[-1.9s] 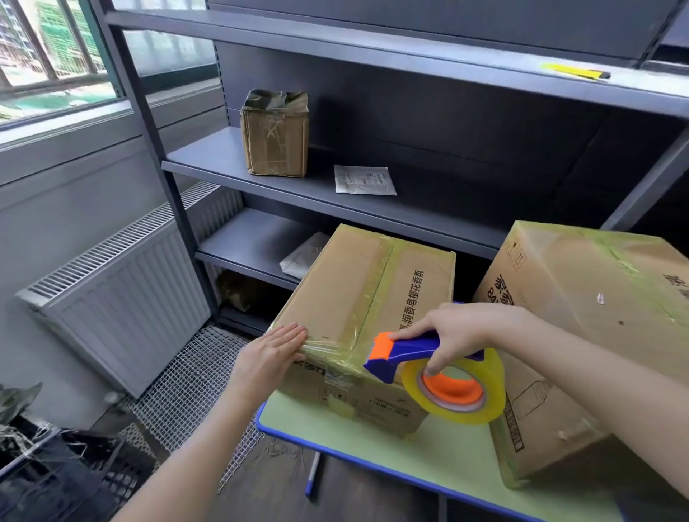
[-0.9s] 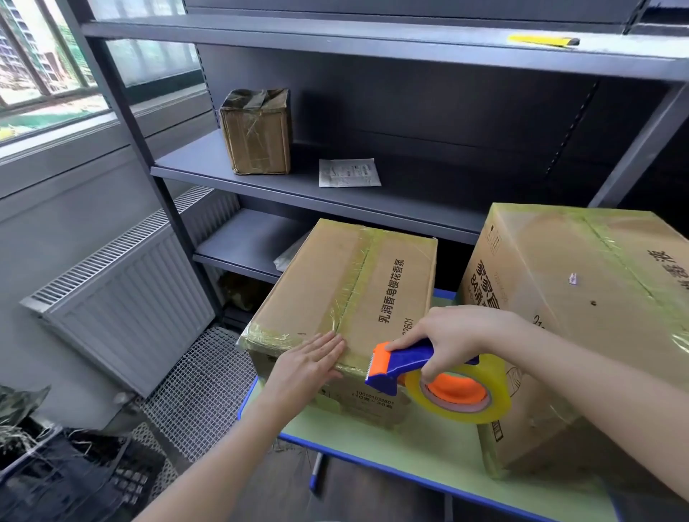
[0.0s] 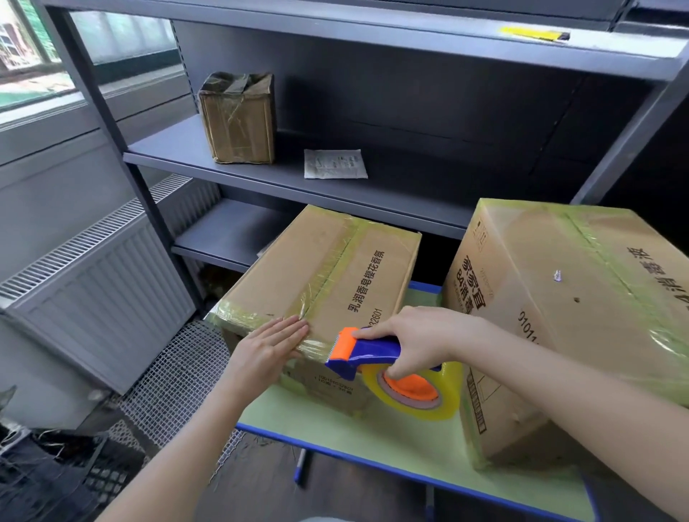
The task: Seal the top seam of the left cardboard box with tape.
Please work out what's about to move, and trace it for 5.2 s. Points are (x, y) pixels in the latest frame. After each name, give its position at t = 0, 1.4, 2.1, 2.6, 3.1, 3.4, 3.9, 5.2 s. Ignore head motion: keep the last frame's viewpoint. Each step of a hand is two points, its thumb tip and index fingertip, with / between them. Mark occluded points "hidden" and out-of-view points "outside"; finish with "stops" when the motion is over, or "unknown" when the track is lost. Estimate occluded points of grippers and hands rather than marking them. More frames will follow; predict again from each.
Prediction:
orange and blue tape dispenser with yellow tape: (399, 372) (426, 392) (432, 397) (435, 417) (442, 380) (431, 357) (346, 286) (344, 280)
medium cardboard box with yellow tape: (320, 297) (308, 292) (310, 294) (312, 294) (308, 295) (305, 292) (304, 296) (329, 300)
left hand: (303, 342)/(304, 328) (333, 354)/(332, 339) (335, 355)/(334, 340) (333, 359)/(333, 340) (356, 362)/(339, 345) (337, 375)/(329, 356) (257, 300)/(254, 282) (228, 317)/(230, 345)
right hand: (381, 365)/(346, 327) (406, 389)/(375, 348) (400, 390)/(375, 351) (400, 404)/(387, 389) (404, 360)/(393, 340) (383, 324)/(390, 302) (333, 283)/(335, 241) (252, 325)/(239, 309)

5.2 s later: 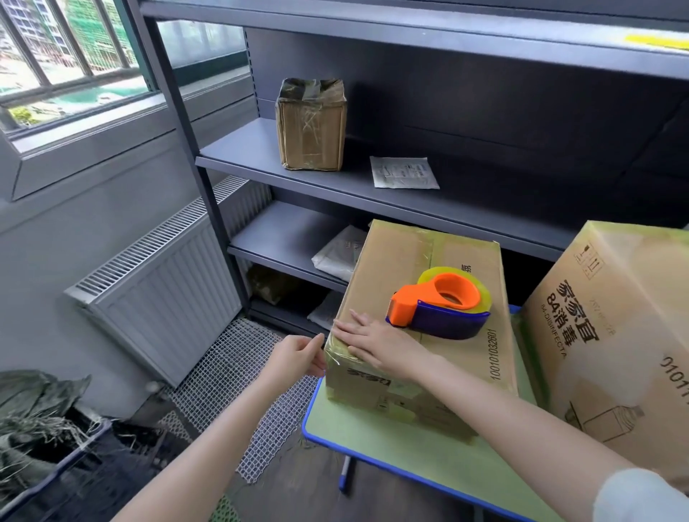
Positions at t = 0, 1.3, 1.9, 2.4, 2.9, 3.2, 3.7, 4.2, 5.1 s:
left hand: (323, 334)/(326, 363) (334, 369)/(320, 349) (374, 360)/(372, 338) (432, 380)/(441, 358) (493, 398)/(496, 378) (511, 403)/(499, 381) (512, 411)/(496, 380) (491, 408)/(497, 383) (361, 316)/(353, 285)
right hand: (347, 344)/(330, 326) (380, 372)/(367, 325) (398, 373)/(387, 330) (445, 380)/(436, 344) (510, 379)/(491, 344) (517, 402)/(495, 349) (504, 401)/(488, 346) (500, 402)/(489, 349) (441, 377)/(449, 378)

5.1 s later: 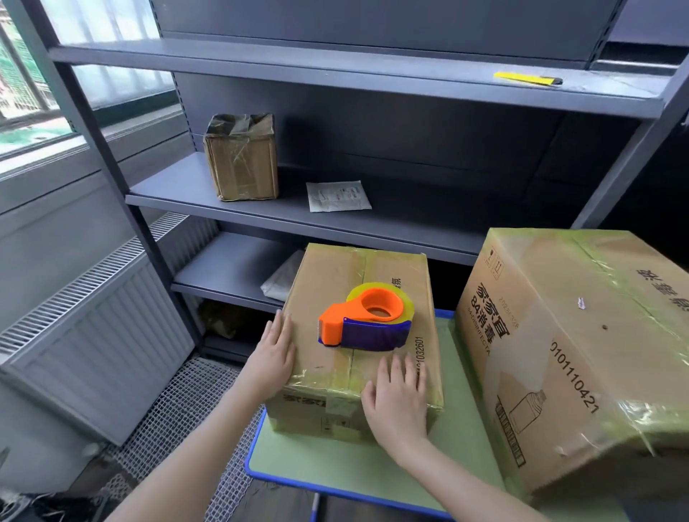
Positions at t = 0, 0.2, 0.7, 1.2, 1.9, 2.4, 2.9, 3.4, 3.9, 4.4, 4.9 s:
orange and blue tape dispenser with yellow tape: (368, 316) (368, 316) (368, 316) (368, 316) (368, 316) (368, 316) (347, 315) (345, 316) (350, 319) (364, 325) (350, 326)
medium cardboard box with yellow tape: (357, 336) (358, 336) (357, 355) (356, 350) (361, 353) (368, 351) (372, 358) stops
left hand: (294, 339)/(285, 309) (292, 343)/(283, 316) (362, 417)/(330, 399) (313, 311)/(307, 288) (308, 331)/(290, 308) (321, 334)/(306, 311) (304, 334)/(318, 321) (301, 345)/(318, 340) (312, 322)/(314, 330) (305, 320)/(312, 329) (298, 319)/(306, 323)
right hand: (371, 390)/(384, 389) (375, 388)/(385, 385) (419, 351)/(420, 322) (382, 371)/(406, 345) (418, 347)/(414, 319) (412, 334)/(419, 314) (350, 366)/(353, 367) (351, 339)/(356, 324) (368, 310)/(372, 311) (343, 343)/(348, 298) (341, 354)/(344, 310)

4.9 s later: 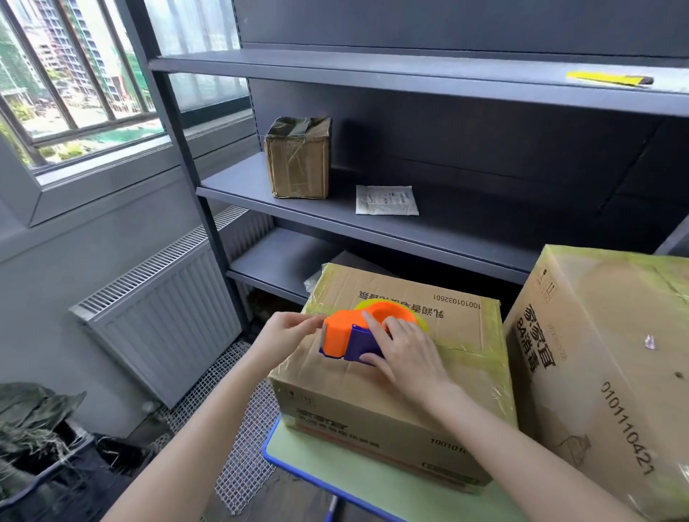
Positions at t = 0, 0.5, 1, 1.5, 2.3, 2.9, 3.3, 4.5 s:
orange and blue tape dispenser with yellow tape: (374, 330) (370, 327) (393, 338) (378, 335) (371, 324) (391, 335) (387, 333) (350, 379)
medium cardboard box with yellow tape: (395, 371) (395, 371) (400, 356) (398, 359) (387, 345) stops
left hand: (322, 316)/(330, 320) (313, 326)/(325, 307) (340, 393)/(350, 348) (326, 336)/(335, 326) (321, 327)/(323, 323) (362, 378)/(367, 350) (368, 361)/(372, 344) (296, 340)/(291, 354)
right hand: (362, 356)/(369, 314) (340, 383)/(386, 326) (409, 369)/(410, 327) (361, 372)/(383, 344) (354, 366)/(373, 320) (411, 356)/(404, 320) (402, 347)/(393, 318) (331, 376)/(309, 317)

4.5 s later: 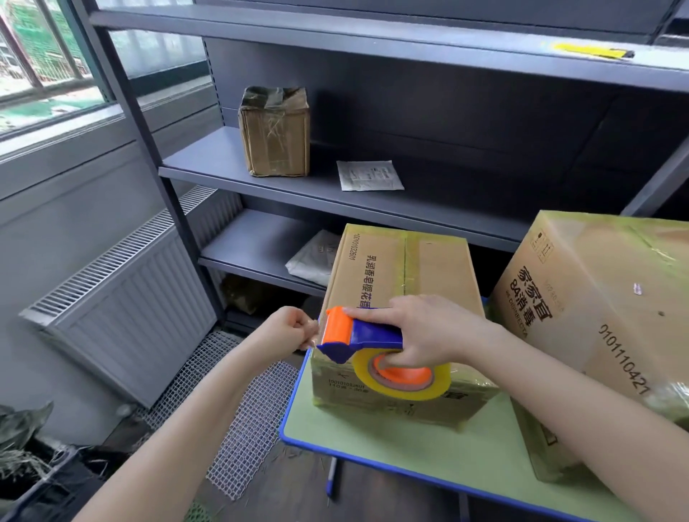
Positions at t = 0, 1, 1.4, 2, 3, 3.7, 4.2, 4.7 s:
orange and blue tape dispenser with yellow tape: (388, 353) (422, 360) (422, 360) (433, 361) (464, 361) (468, 363) (431, 360) (491, 385)
medium cardboard box with yellow tape: (403, 319) (403, 319) (403, 319) (403, 319) (401, 316) (401, 318) (377, 313) (382, 318)
left hand: (316, 322)/(315, 336) (309, 346)/(306, 363) (313, 347)/(305, 363) (347, 392)/(343, 348) (319, 361)/(325, 332) (394, 373)/(379, 345) (363, 367)/(348, 337) (369, 360)/(345, 340)
right hand: (368, 352)/(338, 297) (385, 346)/(353, 317) (384, 347)/(352, 321) (396, 348)/(363, 325) (442, 350)/(393, 321) (423, 357)/(394, 328) (386, 349)/(367, 318) (463, 373)/(417, 334)

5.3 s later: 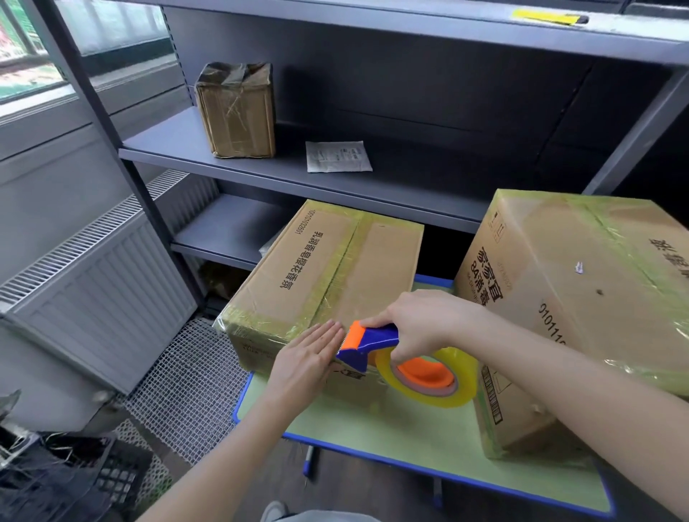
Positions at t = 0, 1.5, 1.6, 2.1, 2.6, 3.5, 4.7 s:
orange and blue tape dispenser with yellow tape: (411, 362) (475, 394) (479, 389) (479, 432) (463, 383) (317, 262) (320, 266)
left hand: (338, 355)/(337, 334) (372, 352)/(373, 343) (371, 352)/(371, 341) (354, 380)/(368, 343) (358, 377)/(370, 347) (191, 299)/(196, 313) (221, 311)/(212, 324)
right hand: (382, 347)/(348, 312) (444, 387)/(411, 336) (447, 384)/(412, 337) (436, 418)/(428, 399) (427, 355)/(423, 334) (301, 288)/(299, 244) (236, 322)/(226, 292)

